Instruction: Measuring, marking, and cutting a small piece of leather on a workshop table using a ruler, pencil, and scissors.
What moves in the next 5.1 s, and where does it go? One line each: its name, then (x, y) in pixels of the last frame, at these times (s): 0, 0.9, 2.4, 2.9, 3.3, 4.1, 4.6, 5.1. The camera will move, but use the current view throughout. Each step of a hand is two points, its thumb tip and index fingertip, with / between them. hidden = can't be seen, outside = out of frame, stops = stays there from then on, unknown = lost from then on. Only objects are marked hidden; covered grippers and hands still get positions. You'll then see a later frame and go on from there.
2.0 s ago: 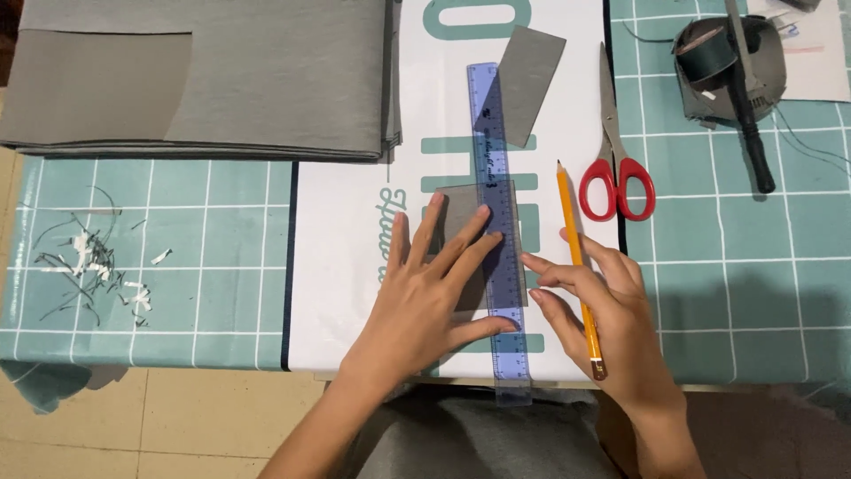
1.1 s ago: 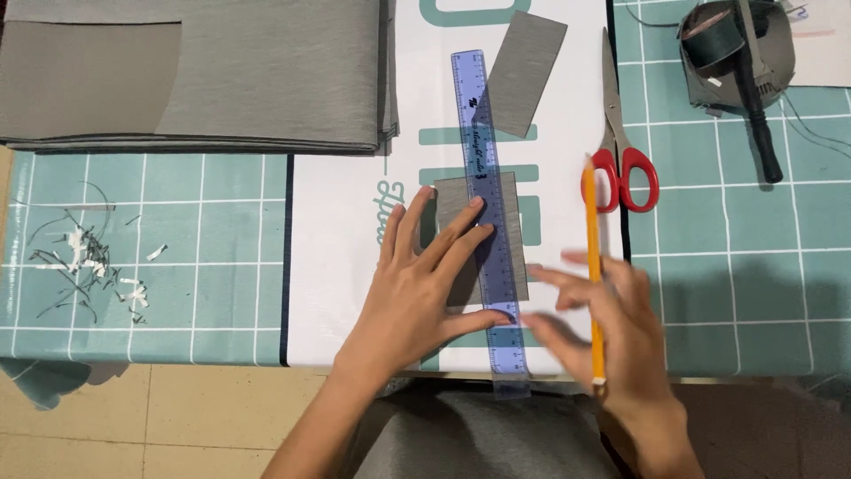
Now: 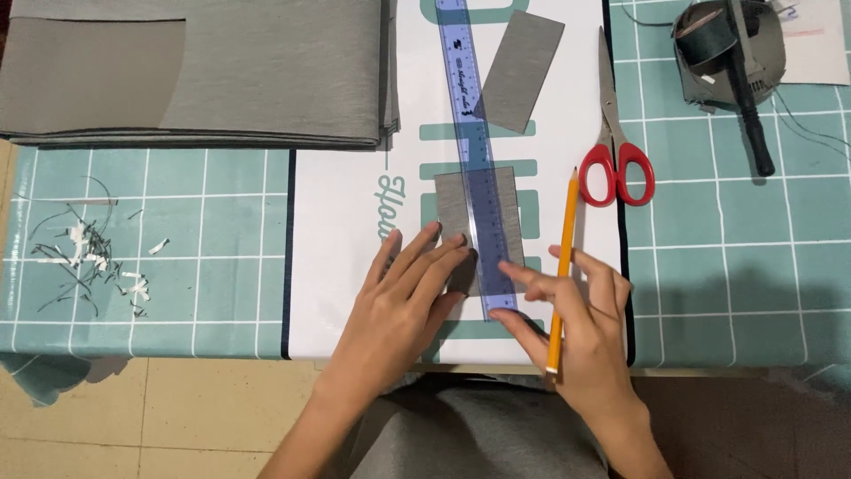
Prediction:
transparent blue ruler: (473, 140) (483, 118) (586, 254) (626, 264) (647, 283) (662, 291) (670, 292) (674, 293)
yellow pencil: (564, 273) (584, 273) (681, 224) (662, 231) (651, 274) (637, 285) (655, 285) (662, 283)
wider grey leather rectangle: (479, 232) (480, 229) (452, 211) (449, 213) (478, 230) (472, 231) stops
left hand: (455, 290)/(466, 252) (492, 263)/(498, 204) (439, 278)/(446, 260) (446, 276)/(435, 202) (464, 277)/(469, 204) (468, 293)/(480, 269) (459, 294)/(484, 286) (461, 297)/(488, 286)
right hand: (492, 312)/(532, 300) (541, 294)/(553, 293) (573, 288)/(625, 265) (588, 293)/(617, 269) (614, 314)/(598, 268) (579, 328)/(593, 308) (595, 326)/(613, 308) (600, 324)/(618, 305)

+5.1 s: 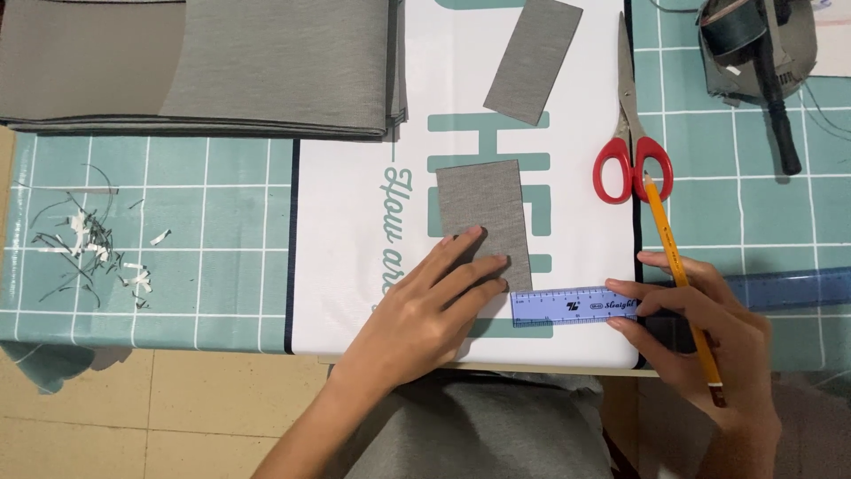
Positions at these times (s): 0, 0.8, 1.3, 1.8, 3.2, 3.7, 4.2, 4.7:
yellow pencil: (682, 285) (686, 284) (729, 283) (664, 315) (631, 294) (685, 319) (684, 298) (682, 296)
left hand: (472, 295)/(501, 285) (463, 298)/(507, 282) (471, 302)/(507, 285) (476, 301)/(508, 284) (478, 296)/(503, 283) (477, 297)/(504, 281) (478, 296)/(505, 282) (491, 294)/(511, 283)
right hand: (614, 326)/(635, 307) (620, 329)/(643, 304) (678, 322)/(672, 304) (609, 263)/(620, 275) (574, 248)/(570, 233) (558, 264)/(579, 289) (549, 266)/(582, 299) (550, 265)/(584, 298)

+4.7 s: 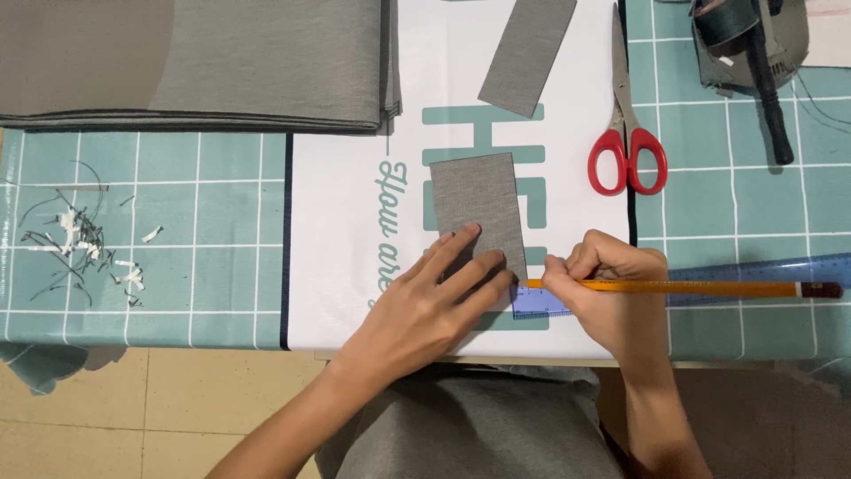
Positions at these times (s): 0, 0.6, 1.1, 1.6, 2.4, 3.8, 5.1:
yellow pencil: (675, 287) (674, 287) (673, 286) (673, 286) (649, 378) (619, 342) (611, 350)
wider grey leather rectangle: (479, 221) (478, 221) (478, 222) (478, 223) (477, 227) (552, 204) (543, 202)
left hand: (486, 288)/(505, 277) (475, 289)/(506, 273) (477, 292)/(507, 272) (475, 290)/(506, 273) (515, 278)/(496, 202) (445, 263)/(507, 233) (475, 272)/(516, 251)
right hand: (545, 259)/(579, 291) (546, 260)/(580, 291) (547, 261)/(582, 290) (545, 261)/(582, 290) (585, 320)/(628, 331) (561, 285)/(592, 272) (545, 299)/(560, 277)

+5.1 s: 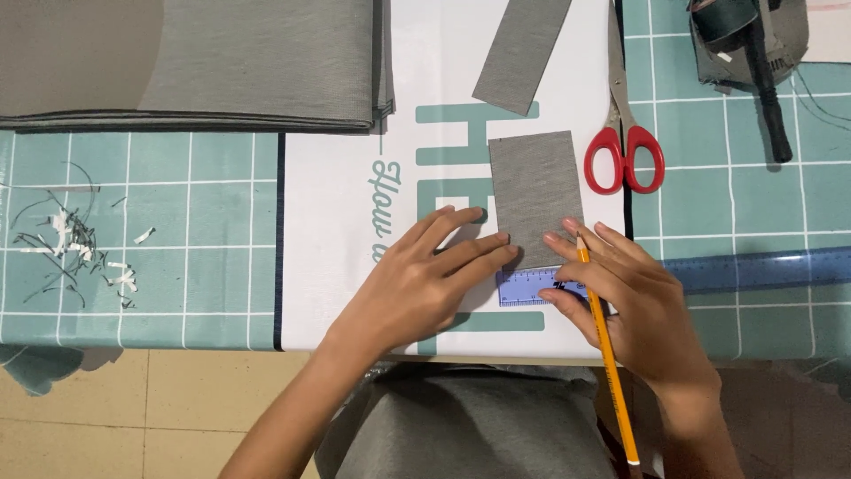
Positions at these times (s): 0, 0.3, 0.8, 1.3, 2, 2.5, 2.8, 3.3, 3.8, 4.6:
yellow pencil: (606, 351) (602, 352) (594, 351) (589, 351) (585, 346) (585, 346) (727, 337) (684, 270) (679, 269) (674, 267)
left hand: (469, 272)/(510, 251) (502, 286)/(507, 256) (512, 300)/(503, 256) stops
right hand: (539, 299)/(555, 277) (536, 301)/(552, 282) (537, 300)/(550, 282) (538, 303)/(552, 281) (538, 304)/(554, 276) (538, 303)/(555, 274) (627, 243)/(588, 243) (530, 241)/(569, 275) (532, 244)/(561, 276) (534, 244)/(562, 273)

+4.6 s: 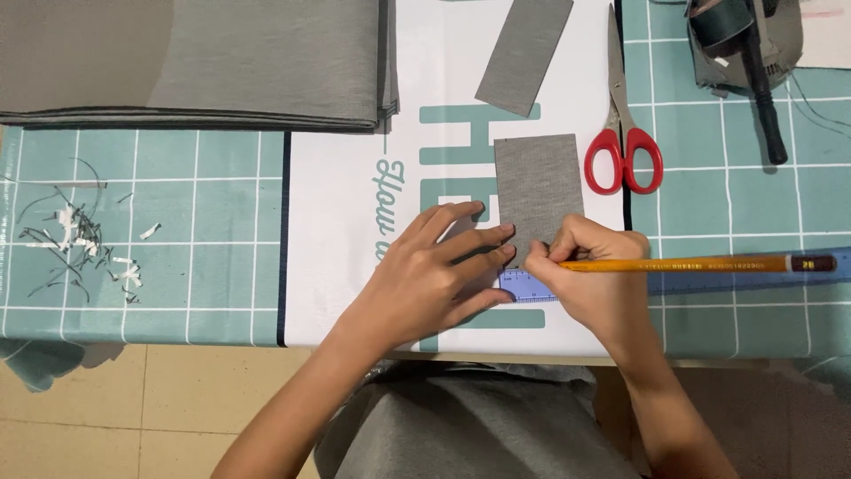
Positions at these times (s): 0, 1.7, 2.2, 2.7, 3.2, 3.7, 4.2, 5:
transparent blue ruler: (686, 274) (801, 246) (518, 172) (499, 213) (483, 215) (482, 235) (488, 240) (486, 230)
yellow pencil: (673, 265) (772, 394) (616, 196) (621, 216) (569, 307) (573, 309) (574, 307) (586, 299)
left hand: (515, 297)/(508, 250) (509, 327)/(499, 224) (475, 202)/(521, 186) (475, 242)/(491, 205) (484, 246)/(467, 202) (498, 428)/(503, 270) (497, 440)/(506, 273) (503, 272)/(493, 159)
right hand: (535, 242)/(563, 271) (788, 314)/(777, 317) (539, 127)/(597, 132) (564, 150)/(608, 171) (541, 278)/(573, 297) (540, 279)/(573, 299) (539, 281)/(575, 302) (546, 279)/(591, 286)

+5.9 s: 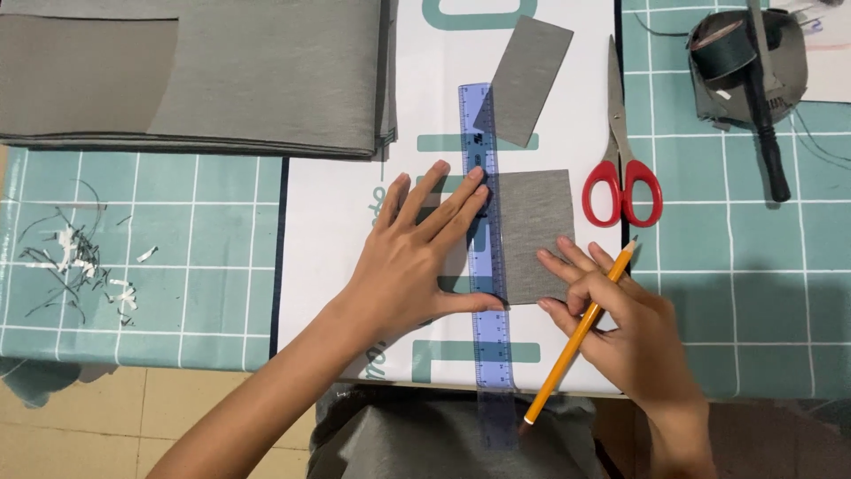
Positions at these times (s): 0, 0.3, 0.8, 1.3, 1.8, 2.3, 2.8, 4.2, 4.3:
yellow pencil: (580, 334) (580, 336) (579, 335) (579, 335) (579, 336) (578, 335) (744, 353) (612, 345) (612, 345)
right hand: (540, 310)/(582, 322) (540, 310)/(582, 321) (539, 310)/(583, 321) (541, 311)/(583, 322) (540, 311)/(583, 322) (540, 312)/(583, 324) (704, 301)/(655, 254) (556, 300)/(557, 283) (555, 300)/(555, 281)

